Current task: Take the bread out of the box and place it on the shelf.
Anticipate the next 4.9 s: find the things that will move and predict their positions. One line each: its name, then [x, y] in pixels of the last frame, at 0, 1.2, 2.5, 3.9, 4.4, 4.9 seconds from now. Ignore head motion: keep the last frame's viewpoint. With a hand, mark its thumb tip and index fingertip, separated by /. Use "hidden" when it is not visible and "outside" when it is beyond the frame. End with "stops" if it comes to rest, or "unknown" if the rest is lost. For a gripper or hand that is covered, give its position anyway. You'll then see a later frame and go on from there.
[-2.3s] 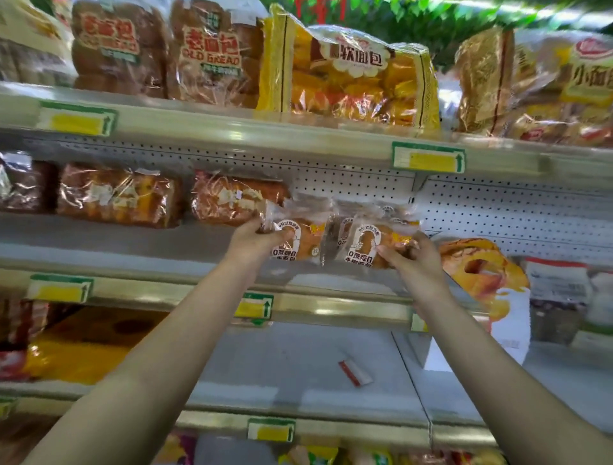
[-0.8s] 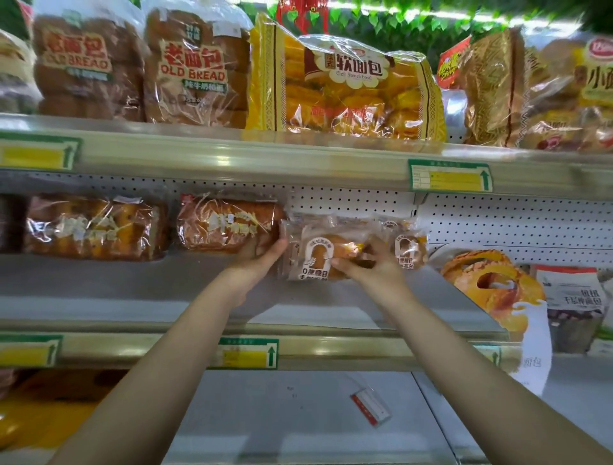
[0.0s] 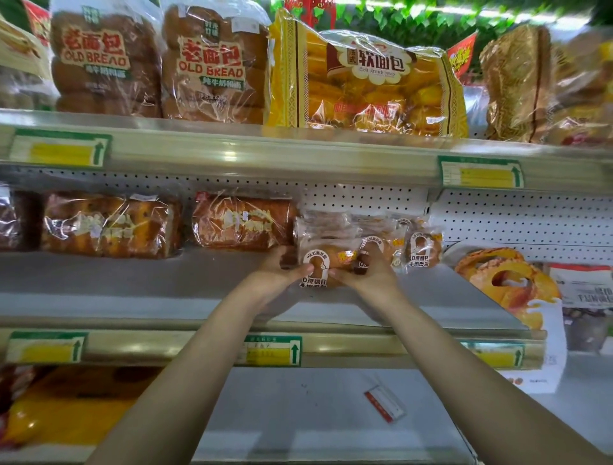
small clear-wrapped bread packet: [329, 263] [330, 292] [329, 268] stops
left hand: [315, 263]/[299, 250] [315, 296]/[320, 271] [306, 261]/[305, 252] [322, 254]/[317, 235] outside outside
right hand: [326, 271]/[348, 250] [347, 294]/[337, 273] [346, 261]/[356, 261] [377, 254]/[379, 234] outside outside

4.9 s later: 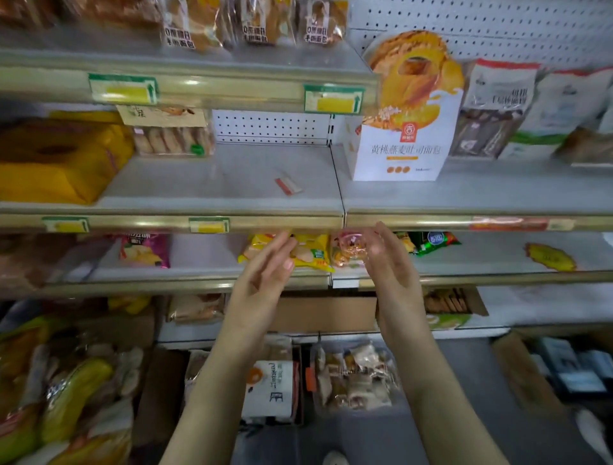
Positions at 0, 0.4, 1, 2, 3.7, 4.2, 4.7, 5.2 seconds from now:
left hand: [296, 264]/[291, 231] [270, 326]/[274, 284] [306, 365]/[308, 322] [430, 395]/[403, 372] [336, 379]/[319, 375] [332, 383]/[335, 385] [341, 381]/[343, 383] [323, 378]/[329, 380]
right hand: [369, 250]/[374, 219] [341, 318]/[348, 283] [380, 365]/[382, 329] [472, 373]/[463, 358] [365, 373]/[362, 375] [367, 369]/[362, 374] [353, 368]/[349, 372] [342, 380]/[341, 376]

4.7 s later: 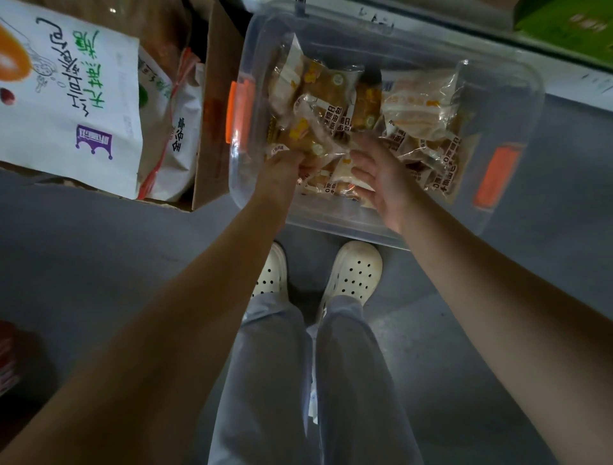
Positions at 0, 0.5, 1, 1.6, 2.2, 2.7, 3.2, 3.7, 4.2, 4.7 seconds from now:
small clear-wrapped bread packet: [308, 139] [308, 150] [334, 172] [322, 158] [295, 133] hidden hidden hidden hidden hidden
small clear-wrapped bread packet: [421, 102] [421, 102] [421, 102] [420, 103] [501, 131] hidden hidden hidden hidden hidden
left hand: [312, 157]/[318, 161] [269, 131]/[287, 141] [355, 146]/[333, 135] [309, 139]/[299, 141] [259, 104]/[244, 115] unknown
right hand: [362, 134]/[352, 137] [320, 153]/[325, 140] [354, 133]/[361, 123] [423, 110]/[446, 104] [540, 122]/[586, 105] unknown

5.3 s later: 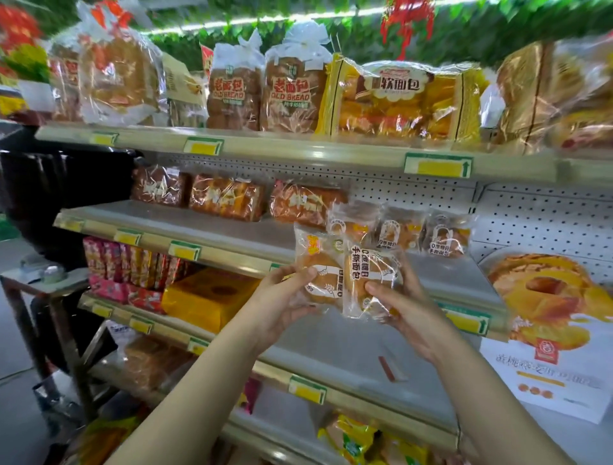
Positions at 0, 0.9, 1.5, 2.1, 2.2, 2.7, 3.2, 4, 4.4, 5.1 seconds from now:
small clear-wrapped bread packet: [319, 268] [330, 226] [332, 228] [341, 230] [341, 230] [359, 234] [392, 250] [461, 253] [455, 247] [450, 246]
small clear-wrapped bread packet: [372, 281] [409, 243] [395, 245] [396, 243] [397, 243] [394, 238] [395, 239] stops
left hand: [317, 273]/[307, 268] [326, 229]/[311, 227] [320, 222]/[309, 221] [328, 223]/[317, 219] [328, 223]/[317, 218] [344, 226]/[332, 215] [383, 229]/[374, 231] [397, 247]/[406, 220] [399, 254]/[407, 233] [387, 253]/[395, 247]
right hand: [362, 292]/[392, 242] [415, 250]/[440, 228] [396, 249]/[416, 228] [401, 245]/[414, 231] [399, 243]/[413, 227] [400, 214]/[398, 211] [410, 255]/[418, 234] [475, 263]/[484, 254] [467, 257]/[477, 250] [461, 254]/[466, 242]

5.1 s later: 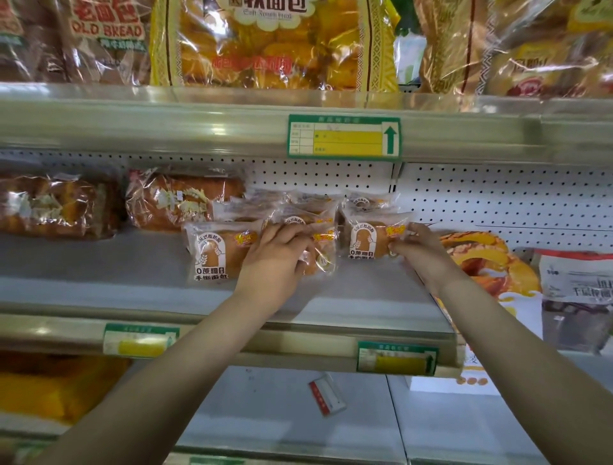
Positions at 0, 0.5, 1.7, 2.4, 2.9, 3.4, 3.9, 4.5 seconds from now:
left hand: [299, 266]/[308, 257] [302, 257]/[311, 235] outside unknown
right hand: [389, 249]/[393, 232] [394, 248]/[414, 222] unknown

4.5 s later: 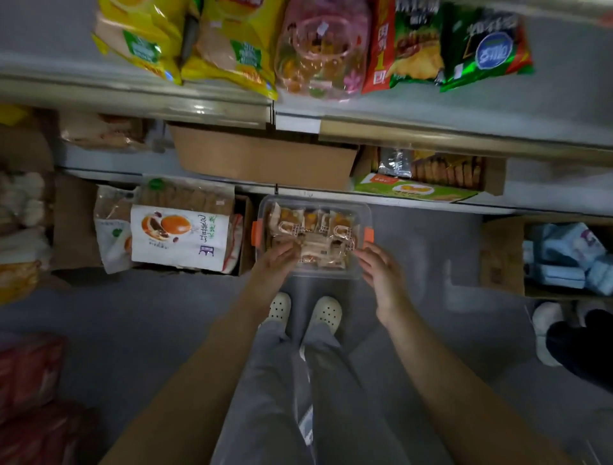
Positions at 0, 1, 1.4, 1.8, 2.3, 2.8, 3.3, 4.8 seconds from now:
small clear-wrapped bread packet: [314, 249] [317, 247] [319, 249] [312, 253] [302, 244] [421, 159] hidden hidden
small clear-wrapped bread packet: [342, 226] [339, 229] [340, 227] [340, 236] [370, 236] [502, 137] hidden hidden
left hand: [301, 254]/[304, 246] [311, 257]/[313, 234] [311, 254]/[313, 234] [302, 260]/[304, 241] [309, 249]/[302, 256] [426, 189]/[408, 185] unknown
right hand: [361, 252]/[360, 244] [341, 231]/[342, 220] [337, 232]/[346, 217] [336, 243]/[350, 228] [382, 236]/[367, 233] outside/[471, 121] unknown

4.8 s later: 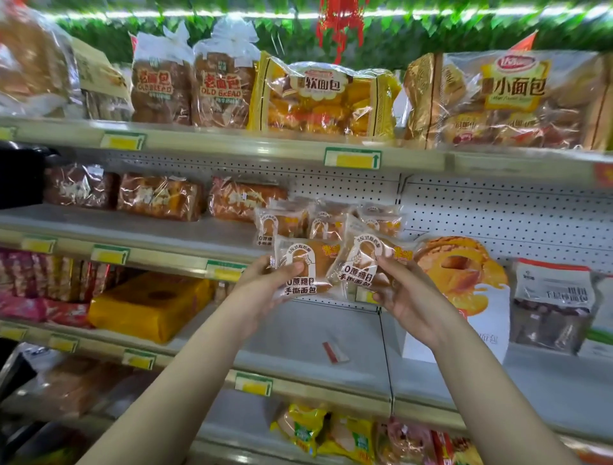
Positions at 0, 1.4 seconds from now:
small clear-wrapped bread packet: [306, 267] [329, 236]
small clear-wrapped bread packet: [369, 261] [379, 234]
left hand: [306, 266]/[286, 256] [324, 236]/[313, 235]
right hand: [376, 260]/[386, 260] [373, 233]/[395, 232]

